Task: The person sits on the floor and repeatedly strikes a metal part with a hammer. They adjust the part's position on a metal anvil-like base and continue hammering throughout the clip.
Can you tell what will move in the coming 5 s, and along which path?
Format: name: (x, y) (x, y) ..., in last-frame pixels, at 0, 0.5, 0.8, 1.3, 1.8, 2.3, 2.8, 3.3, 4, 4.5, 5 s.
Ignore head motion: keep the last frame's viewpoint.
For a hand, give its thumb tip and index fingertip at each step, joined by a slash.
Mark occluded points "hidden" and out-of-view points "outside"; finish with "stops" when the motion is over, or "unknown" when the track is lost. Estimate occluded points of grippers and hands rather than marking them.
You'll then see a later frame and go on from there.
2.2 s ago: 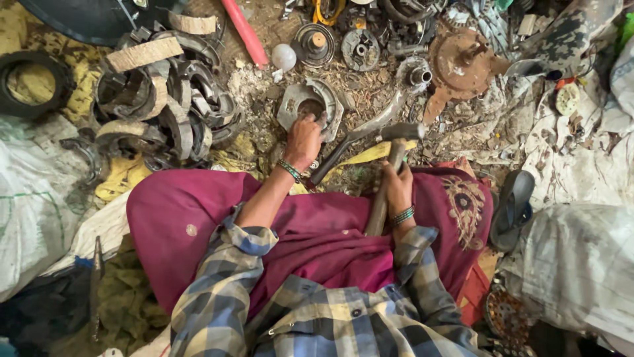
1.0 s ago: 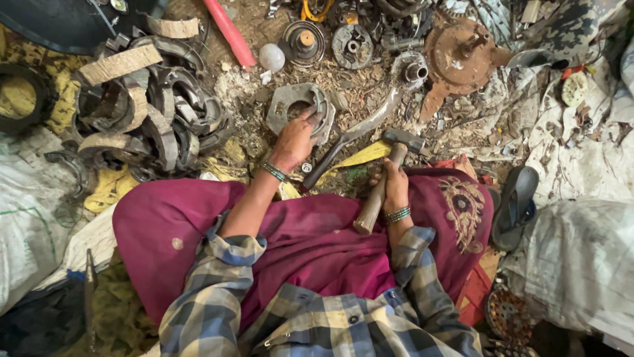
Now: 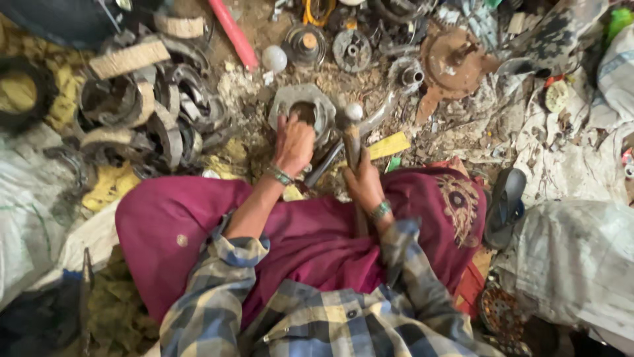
wooden-handled hammer: (354, 154) (437, 143) (366, 147) (374, 148) (486, 145) (381, 155) (349, 161) (532, 165) (548, 178) (382, 153) (385, 161)
left hand: (305, 140)/(306, 142) (308, 139)/(307, 141) (305, 138)/(305, 139) (306, 139)/(310, 141) (310, 141)/(310, 138) (317, 140)/(315, 127) (315, 142)/(311, 139) (314, 141)/(312, 135) (319, 139)/(317, 128) (319, 142)/(314, 132) (313, 133)/(311, 132)
right hand: (345, 165)/(360, 146) (398, 159)/(431, 141) (353, 161)/(373, 141) (354, 156)/(373, 145) (437, 156)/(479, 139) (369, 167)/(383, 150) (351, 175)/(360, 163) (461, 174)/(503, 156) (464, 177)/(478, 159) (374, 166)/(385, 155) (375, 175)/(383, 173)

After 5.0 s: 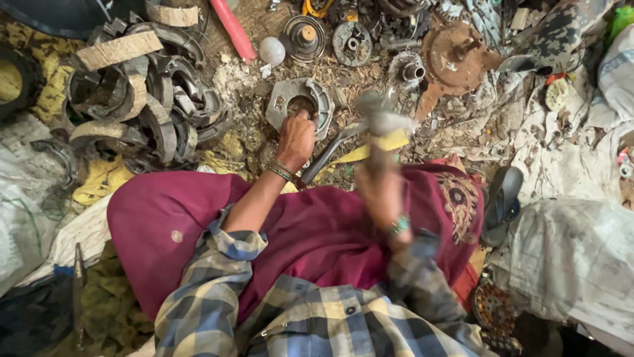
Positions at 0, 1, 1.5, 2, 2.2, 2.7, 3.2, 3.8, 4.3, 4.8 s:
wooden-handled hammer: (379, 154) (364, 153) (393, 160) (492, 160) (426, 158) (453, 153) (358, 159) (348, 151) (388, 145) (348, 145)
curved metal brake shoe: (321, 102) (313, 97) (322, 99) (321, 96) (324, 94) (320, 94) (311, 91) (315, 97) (314, 100) (299, 100)
left hand: (307, 126)/(304, 124) (305, 130)/(307, 125) (307, 131)/(310, 124) (309, 126)/(309, 117) (312, 130)/(314, 121) (312, 127)/(314, 118) (308, 116)/(303, 107) (307, 121)/(308, 125) (309, 130)/(306, 125) (297, 127)/(294, 131)
right hand: (369, 168)/(378, 166) (358, 171)/(372, 156) (376, 167)/(396, 145) (436, 175)/(474, 154) (387, 168)/(403, 157) (413, 166)/(431, 147) (348, 174)/(361, 159) (347, 158)/(361, 147) (372, 157)/(389, 141) (340, 154)/(355, 138)

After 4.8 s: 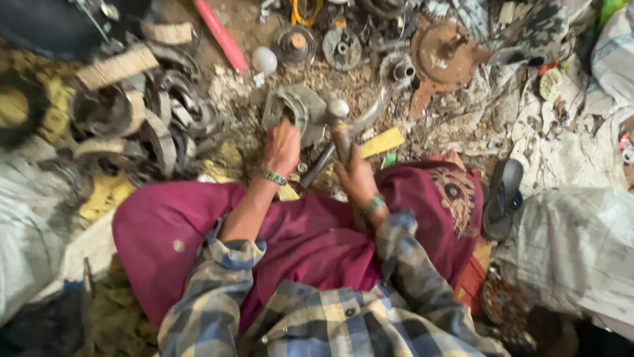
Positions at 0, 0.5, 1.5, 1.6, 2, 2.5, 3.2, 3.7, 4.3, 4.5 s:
wooden-handled hammer: (344, 149) (448, 133) (345, 141) (360, 146) (441, 120) (368, 140) (395, 162) (410, 162) stops
curved metal brake shoe: (294, 107) (289, 124) (298, 114) (308, 114) (307, 114) (303, 113) (295, 121) (294, 120) (304, 99) (308, 94)
left hand: (293, 134)/(291, 138) (297, 137)/(297, 139) (304, 136)/(304, 135) (302, 135)/(301, 136) (300, 135)/(301, 133) (295, 132)/(294, 127) (284, 122)/(283, 119) (290, 117)/(289, 114) (302, 103)/(292, 95) (303, 102)/(293, 88)
right hand: (336, 158)/(350, 142) (399, 146)/(430, 126) (345, 149)/(364, 130) (348, 148)/(364, 130) (401, 141)/(428, 123) (361, 145)/(370, 136) (389, 148)/(393, 148) (355, 160)/(359, 157) (342, 158)/(347, 154) (344, 158)/(348, 155)

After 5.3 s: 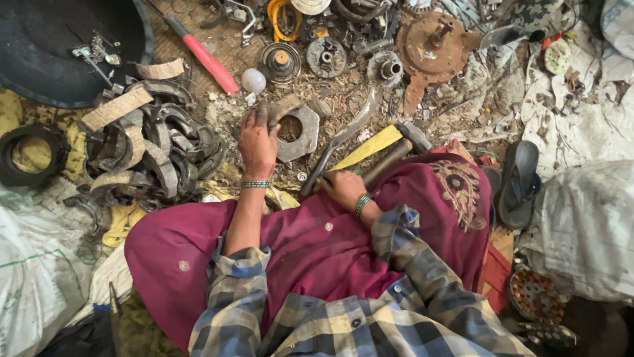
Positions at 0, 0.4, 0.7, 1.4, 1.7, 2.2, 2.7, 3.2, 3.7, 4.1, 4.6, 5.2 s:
long curved metal blade: (346, 133) (347, 137) (349, 136) (362, 134) (366, 128) (308, 120) (418, 94) (489, 60) (370, 72) (320, 121) (478, 88) (458, 74)
left hand: (277, 129)/(264, 105) (278, 121)/(266, 103) (273, 128)/(268, 113) (277, 130)/(268, 110) (275, 128)/(268, 110) (266, 122)/(270, 116) (266, 118)/(271, 119) (266, 121)/(269, 116) (271, 122)/(272, 116) stops
right hand: (319, 181)/(330, 181) (308, 175)/(327, 183) (309, 175)/(328, 181) (342, 171)/(339, 175) (337, 178)/(335, 177) (321, 178)/(327, 174) (348, 163)/(349, 162) (368, 153)/(365, 149) (357, 161)/(355, 163) (334, 172)/(340, 173) (353, 168)/(354, 163) (349, 161)/(352, 158)

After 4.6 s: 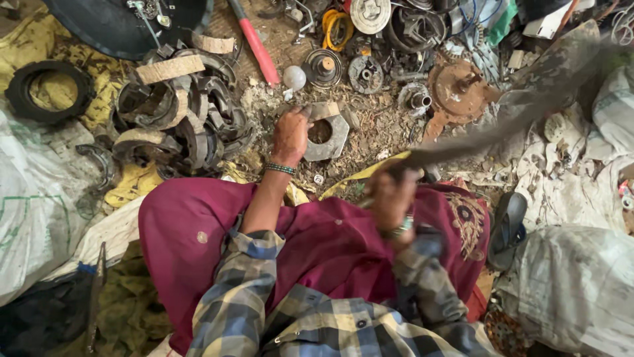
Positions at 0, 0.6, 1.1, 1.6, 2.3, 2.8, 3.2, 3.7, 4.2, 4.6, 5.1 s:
curved metal brake shoe: (319, 111) (318, 111) (316, 110) (317, 109) (316, 110) (318, 117) (317, 109) (316, 109) (314, 110) (321, 112) (304, 94)
long curved metal blade: (500, 129) (482, 113) (463, 97) (358, 100) (381, 96) (344, 130) (468, 105) (439, 97) (374, 127) (354, 134) (351, 134)
left hand: (306, 117)/(311, 109) (306, 116)/(308, 110) (306, 123)/(304, 108) (307, 119)/(307, 112) (302, 118)/(305, 109) (304, 116)/(307, 111) (302, 114)/(306, 107) (302, 120)/(301, 106) (303, 118)/(301, 102) (319, 122)/(314, 102) (310, 114)/(306, 95)
right hand: (382, 174)/(382, 170) (377, 167)/(378, 166) (395, 169)/(390, 167) (361, 173)/(364, 174) (371, 171)/(371, 173) (351, 179)/(357, 170) (381, 163)/(380, 160) (376, 172)/(378, 171) (367, 180)/(372, 185) (355, 178)/(359, 183) (352, 179)/(358, 184)

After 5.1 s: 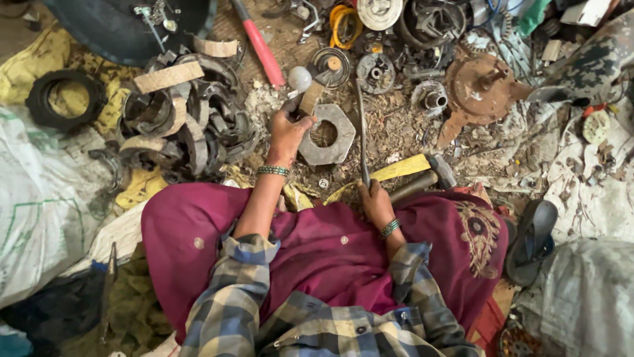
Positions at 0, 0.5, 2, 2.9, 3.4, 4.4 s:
curved metal brake shoe: (311, 96) (289, 100) (304, 120) (303, 117) (299, 125) (303, 121)
long curved metal blade: (363, 136) (363, 136) (389, 121) (353, 139) (327, 143) (403, 130)
left hand: (317, 117)/(313, 97) (296, 103)/(275, 89) (293, 121)/(292, 117) (289, 117)/(288, 115) stops
right hand: (361, 183)/(368, 187) (358, 183)/(367, 190) (360, 203)/(366, 197) (348, 188)/(357, 187) (336, 190)/(345, 182) (356, 189)/(361, 184)

